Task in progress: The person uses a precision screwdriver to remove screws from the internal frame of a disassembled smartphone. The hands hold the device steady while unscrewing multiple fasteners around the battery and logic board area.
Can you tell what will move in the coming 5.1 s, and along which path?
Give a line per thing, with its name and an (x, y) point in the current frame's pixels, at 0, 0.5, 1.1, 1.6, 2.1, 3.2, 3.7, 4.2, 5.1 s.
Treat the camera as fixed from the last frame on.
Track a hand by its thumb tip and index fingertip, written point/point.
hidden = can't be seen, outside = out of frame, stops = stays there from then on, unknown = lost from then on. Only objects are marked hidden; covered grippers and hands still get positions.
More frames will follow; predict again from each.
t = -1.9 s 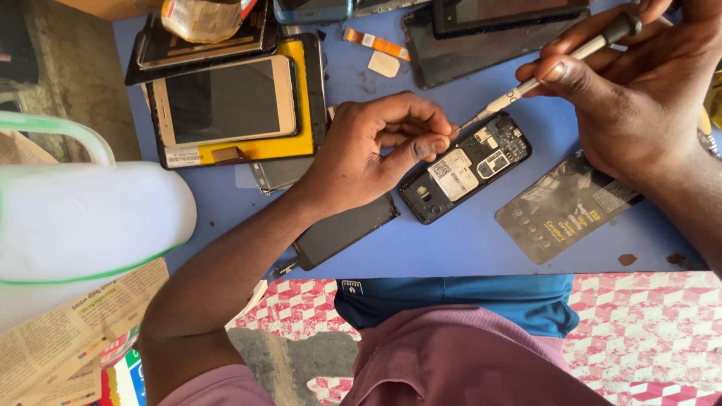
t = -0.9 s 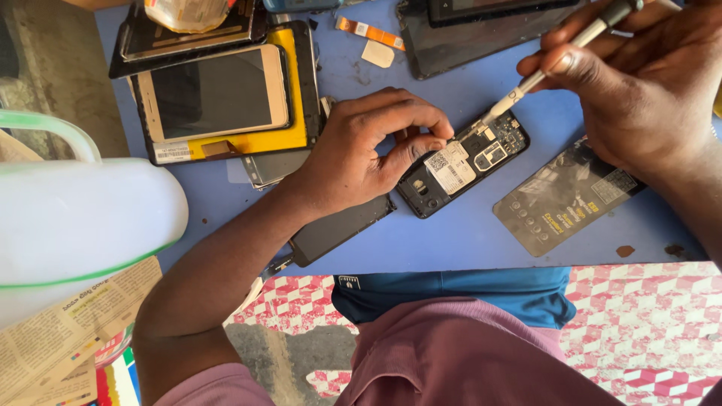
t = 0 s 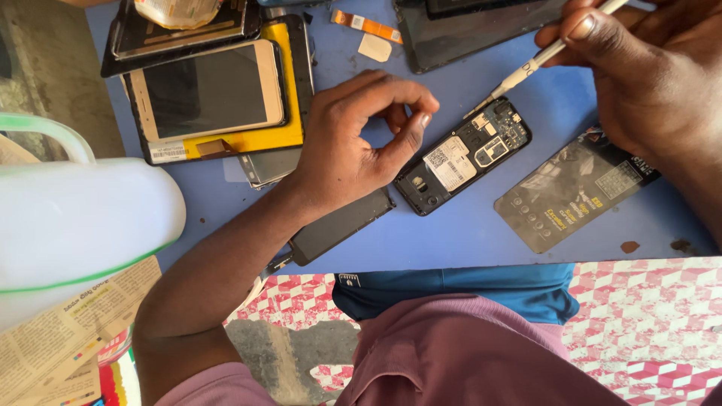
silver precision screwdriver with black cap: (553, 50) (556, 48) (549, 60) (600, 34) (672, 31) (557, 45) (520, 79) (548, 51) (531, 91)
left hand: (425, 112)/(426, 106) (420, 103)/(430, 82) (420, 89)/(419, 62) (431, 108)/(436, 92) (445, 190)/(454, 143) (449, 212)/(449, 157) (426, 139)/(408, 137) (432, 152)/(418, 137) (447, 226)/(456, 185)
right hand: (579, 37)/(581, 29) (592, 36)/(583, 28) (582, 46)/(576, 44) (615, 45)/(609, 42) (650, 26)/(636, 25) (540, 60)/outside (524, 91)/(604, 15) (557, 68)/(574, 47) (527, 122)/(555, 39)

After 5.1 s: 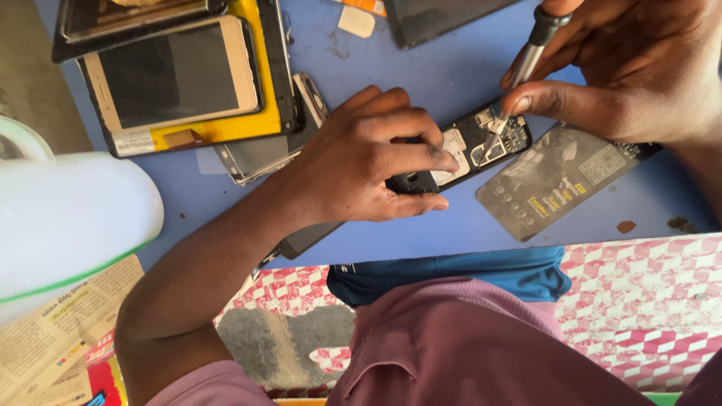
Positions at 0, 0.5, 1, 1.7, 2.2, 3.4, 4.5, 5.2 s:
silver precision screwdriver with black cap: (525, 65) (516, 70) (506, 67) (502, 72) (501, 69) (497, 77) stops
left hand: (439, 211)/(447, 169) (439, 205)/(445, 172) (432, 206)/(449, 179) (427, 199)/(456, 187) (427, 198)/(457, 184) (426, 205)/(466, 195) (422, 196)/(452, 183) (420, 197)/(462, 180)
right hand: (520, 100)/(550, 7) (515, 80)/(520, 48) (516, 74)/(517, 59) (514, 78)/(514, 66) (505, 73)/(513, 70) (505, 62)/(508, 62) (500, 55)/(503, 68) (512, 47)/(505, 57)

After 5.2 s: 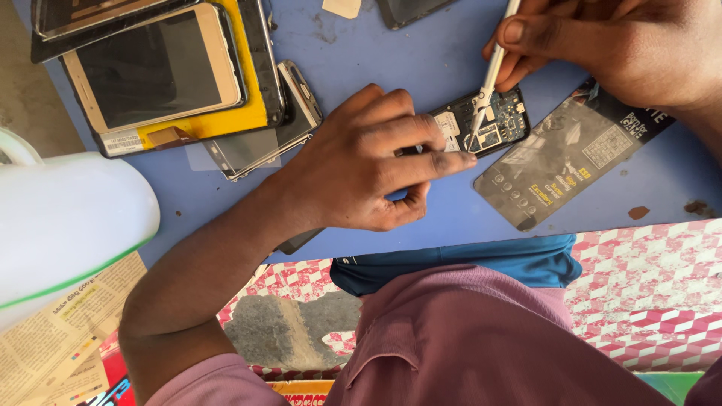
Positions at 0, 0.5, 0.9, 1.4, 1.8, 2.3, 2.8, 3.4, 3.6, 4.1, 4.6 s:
silver precision screwdriver with black cap: (498, 54) (500, 54) (507, 47) (518, 49) (523, 53) (519, 55) (523, 58) (519, 90) (521, 89) (524, 81) (524, 82)
left hand: (421, 185)/(463, 167) (445, 185)/(450, 151) (454, 183)/(444, 154) (452, 163)/(437, 145) (455, 168)/(435, 151) (451, 168)/(430, 153) (451, 163)/(427, 156) (455, 170)/(435, 150) stops
right hand: (515, 20)/(507, 32) (521, 16)/(506, 38) (542, 11)/(524, 20) (566, 15)/(540, 25) (557, 29)/(537, 31) (542, 50)/(543, 37) (527, 65)/(537, 39) (506, 125)/(569, 26) (511, 128)/(571, 35) (513, 133)/(564, 33) (510, 133)/(565, 33)

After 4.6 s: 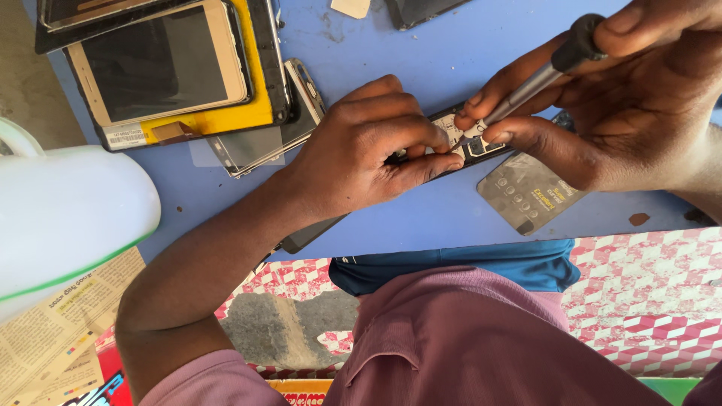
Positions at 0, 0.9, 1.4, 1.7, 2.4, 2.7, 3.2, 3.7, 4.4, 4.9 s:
silver precision screwdriver with black cap: (530, 87) (540, 86) (547, 75) (536, 85) (522, 98) (516, 105) (510, 135) (497, 176) (492, 218) (489, 197)
left hand: (455, 173)/(436, 151) (456, 181)/(440, 150) (456, 185)/(447, 139) (456, 191)/(452, 140) (455, 187)/(451, 139) (455, 187)/(452, 140) (456, 188)/(453, 139) (454, 185)/(448, 139) (447, 182)/(447, 137) (442, 175)/(448, 132)
right hand: (514, 137)/(573, 39) (515, 135)/(591, 28) (522, 122)/(580, 21) (522, 127)/(555, 41) (519, 145)/(551, 56) (518, 150)/(548, 67) (512, 165)/(522, 130) (503, 195)/(506, 182) (488, 236)/(522, 231) (508, 228)/(519, 210)

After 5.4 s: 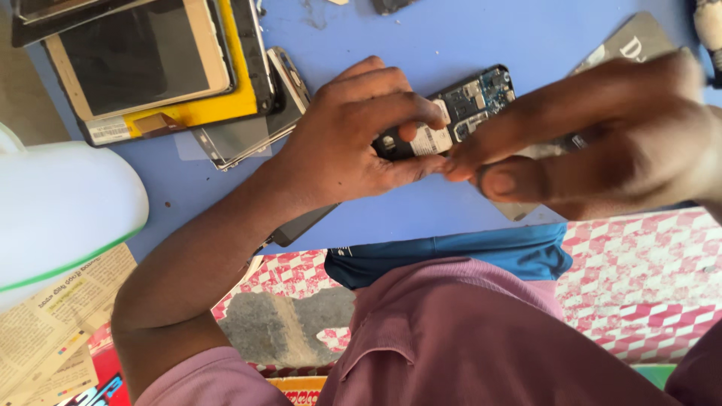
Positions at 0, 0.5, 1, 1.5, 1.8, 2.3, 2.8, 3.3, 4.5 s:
silver precision screwdriver with black cap: (478, 177) (483, 182) (497, 180) (506, 178) (492, 175) (504, 180) (507, 171) (480, 194) (510, 168)
left hand: (437, 168)/(433, 123) (439, 167)/(438, 124) (441, 173)/(437, 124) (441, 174)/(437, 122) (439, 170)/(433, 123) (439, 172)/(434, 123) (440, 173)/(436, 122) (423, 167)/(431, 123) (432, 174)/(454, 152)
right hand: (497, 209)/(483, 184) (518, 195)/(528, 186) (469, 178)/(454, 161) (523, 171)/(541, 175) (508, 195)/(510, 180) (510, 191)/(491, 179) (559, 181)/(561, 177) (524, 213)/(503, 200) (526, 173)/(533, 173)

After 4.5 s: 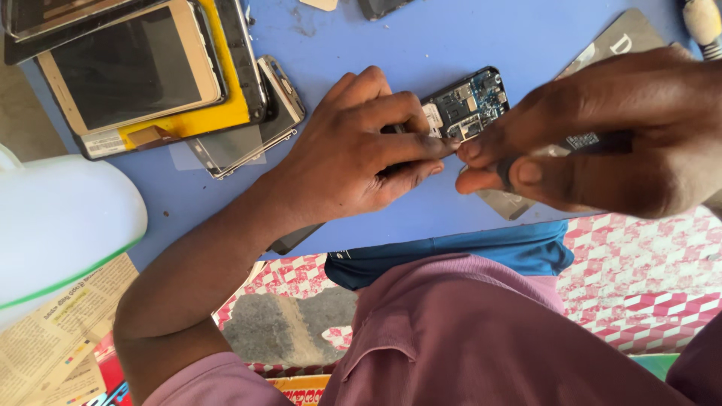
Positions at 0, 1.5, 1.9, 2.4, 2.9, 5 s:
silver precision screwdriver with black cap: (503, 169) (542, 34) (540, 41) (535, 52) (535, 57) hidden
left hand: (428, 175)/(448, 153) (431, 167)/(445, 153) (432, 169)/(450, 148) (435, 167)/(450, 157) (436, 175)/(445, 153) (414, 163)/(439, 85)
right hand: (520, 173)/(525, 175) (521, 59)/(544, 52) (517, 51)/(537, 53) (514, 41)/(531, 49) (515, 37)/(526, 44) unknown

